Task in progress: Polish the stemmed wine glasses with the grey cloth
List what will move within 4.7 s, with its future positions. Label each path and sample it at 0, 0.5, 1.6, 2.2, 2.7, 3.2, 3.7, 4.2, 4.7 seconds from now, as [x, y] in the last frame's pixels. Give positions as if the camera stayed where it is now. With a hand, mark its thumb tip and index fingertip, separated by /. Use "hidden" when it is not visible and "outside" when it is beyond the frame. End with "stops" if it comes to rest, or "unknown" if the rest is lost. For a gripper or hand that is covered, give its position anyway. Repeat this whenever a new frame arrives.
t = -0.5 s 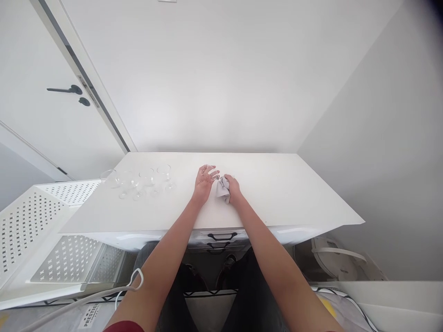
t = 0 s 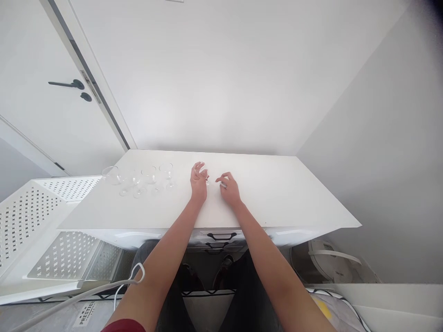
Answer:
grey cloth: [224, 183] hidden [250, 182] [242, 186] [215, 176] [209, 187] [206, 181] [206, 179] [209, 181]
clear stemmed wine glass: [204, 173] [212, 173] [253, 171] stops
clear stemmed wine glass: [168, 175] [168, 175] [168, 175] [202, 174] stops
left hand: [206, 170]/[202, 164] [221, 178]/[207, 162] [174, 180]/[166, 180] [210, 176]/[204, 169] [208, 174]/[201, 169] [204, 173]/[204, 170] [207, 175]/[204, 169] stops
right hand: [223, 185]/[217, 182] [217, 192]/[211, 190] [248, 185]/[247, 178] [242, 191]/[240, 182] [215, 169]/[215, 170] [208, 183]/[206, 185] [208, 185]/[203, 177] [209, 186]/[202, 177] [211, 185]/[207, 178]

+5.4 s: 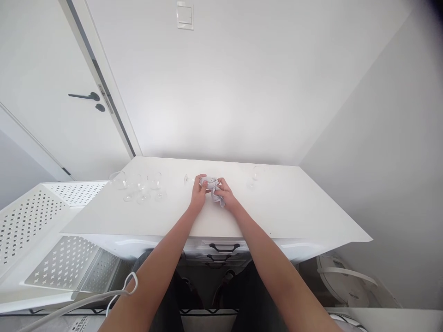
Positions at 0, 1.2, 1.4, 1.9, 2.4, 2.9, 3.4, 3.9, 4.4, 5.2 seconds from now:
grey cloth: [215, 190] [216, 189] [220, 185] [214, 188] [216, 188] [214, 188] [228, 185] [230, 181] [222, 180] [223, 180]
clear stemmed wine glass: [205, 184] [206, 182] [205, 182] [204, 182] [205, 182] [205, 183] [223, 178] [223, 183] [203, 178] [208, 179]
left hand: [207, 180]/[207, 177] [208, 181]/[210, 176] [205, 180]/[205, 176] [204, 179]/[205, 175] [207, 180]/[205, 176] [211, 181]/[207, 177] [218, 189]/[219, 185] [220, 193]/[220, 187] [214, 183]/[209, 184] [218, 187]/[211, 187]
right hand: [215, 192]/[218, 184] [216, 191]/[218, 185] [219, 186]/[222, 182] [214, 191]/[211, 188] [216, 190]/[213, 185] [215, 190]/[212, 186] [231, 175]/[228, 177] [237, 175]/[231, 179] [227, 178]/[224, 177] [225, 179]/[228, 166]

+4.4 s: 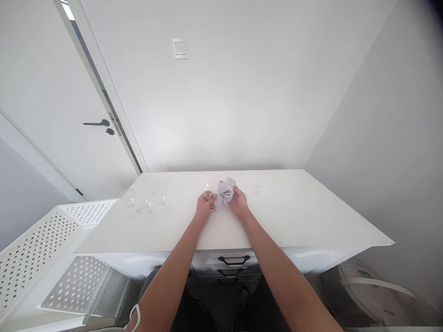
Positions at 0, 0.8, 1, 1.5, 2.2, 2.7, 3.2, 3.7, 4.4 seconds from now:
clear stemmed wine glass: [208, 190] [213, 191] [207, 191] [202, 190] [211, 188] [223, 198] [225, 193] [225, 193] [216, 190]
left hand: [218, 195]/[213, 195] [223, 198]/[216, 198] [218, 195]/[212, 198] [210, 191]/[207, 194] [215, 192]/[215, 197] [227, 200]/[226, 209] [226, 201]/[220, 208] [228, 202]/[221, 210] [217, 199]/[217, 201]
right hand: [231, 189]/[228, 187] [229, 190]/[230, 176] [231, 190]/[232, 176] [234, 188]/[233, 191] [232, 188]/[233, 190] [231, 186]/[222, 197] [222, 193]/[226, 184] [223, 191]/[225, 185] [220, 192]/[217, 189]

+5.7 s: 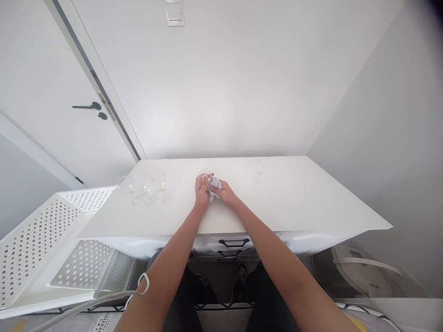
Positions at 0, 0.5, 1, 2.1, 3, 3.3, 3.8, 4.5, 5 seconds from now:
grey cloth: [215, 187] [216, 186] [234, 177] [227, 178] [225, 180] [224, 180] [223, 181] [221, 186] [213, 193]
left hand: [206, 177]/[210, 175] [208, 177]/[211, 175] [204, 175]/[202, 174] [216, 180]/[205, 173] [215, 181]/[204, 174] [212, 182]/[201, 174] [213, 184]/[202, 175] [214, 183]/[205, 175] [206, 175]/[206, 177]
right hand: [210, 187]/[210, 186] [212, 188]/[213, 187] [232, 174]/[233, 174] [223, 175]/[225, 175] [220, 177]/[222, 179] [219, 177]/[222, 177] [217, 179]/[221, 181] [216, 178]/[216, 184] [208, 190]/[210, 194]

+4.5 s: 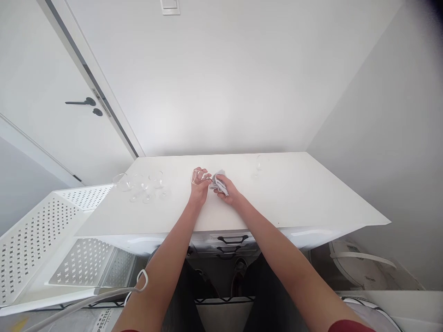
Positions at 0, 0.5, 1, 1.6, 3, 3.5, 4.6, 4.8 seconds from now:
grey cloth: [219, 184] [211, 190] [214, 188] [214, 190] [274, 178] stops
clear stemmed wine glass: [204, 177] [200, 178] [198, 178] [207, 178] [259, 167] stops
clear stemmed wine glass: [159, 183] [159, 183] [159, 183] [159, 183] [159, 183] [159, 183] [179, 177] [196, 178]
left hand: [213, 181]/[203, 173] [204, 173]/[205, 174] [204, 173]/[200, 172] [216, 179]/[211, 173] [213, 176]/[214, 181] [212, 174]/[208, 186] [170, 179]/[181, 178] [194, 174]/[197, 175]
right hand: [215, 175]/[215, 181] [207, 187]/[209, 192] [211, 188]/[211, 185] [209, 194]/[206, 189] [272, 181]/[273, 184] [270, 177]/[278, 173] [273, 181]/[276, 182] [273, 181]/[275, 182]

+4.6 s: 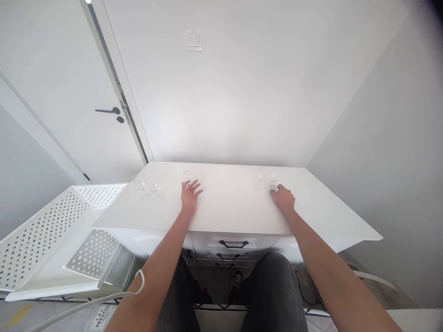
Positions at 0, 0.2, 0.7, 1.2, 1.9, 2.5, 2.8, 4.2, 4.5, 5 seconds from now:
grey cloth: [274, 188] [273, 189] [276, 187] [237, 189] [227, 193] [223, 190] [227, 194] [228, 192] [238, 192] [240, 191]
clear stemmed wine glass: [189, 181] [204, 183] [211, 184] [214, 185] [210, 185] [215, 186] hidden [223, 191] [231, 191] [232, 192]
left hand: [182, 182]/[190, 182] [203, 179]/[205, 180] [214, 181]/[214, 180] [214, 181]/[216, 181] [213, 183]/[211, 179] [216, 186]/[215, 182] unknown
right hand: [273, 192]/[276, 193] [273, 192]/[275, 193] [276, 189]/[277, 191] [242, 183]/[235, 186] [234, 195]/[233, 194] [223, 204]/[228, 179] [233, 189]/[230, 181] [229, 192]/[229, 188] [237, 189]/[239, 187] [242, 188]/[242, 182]

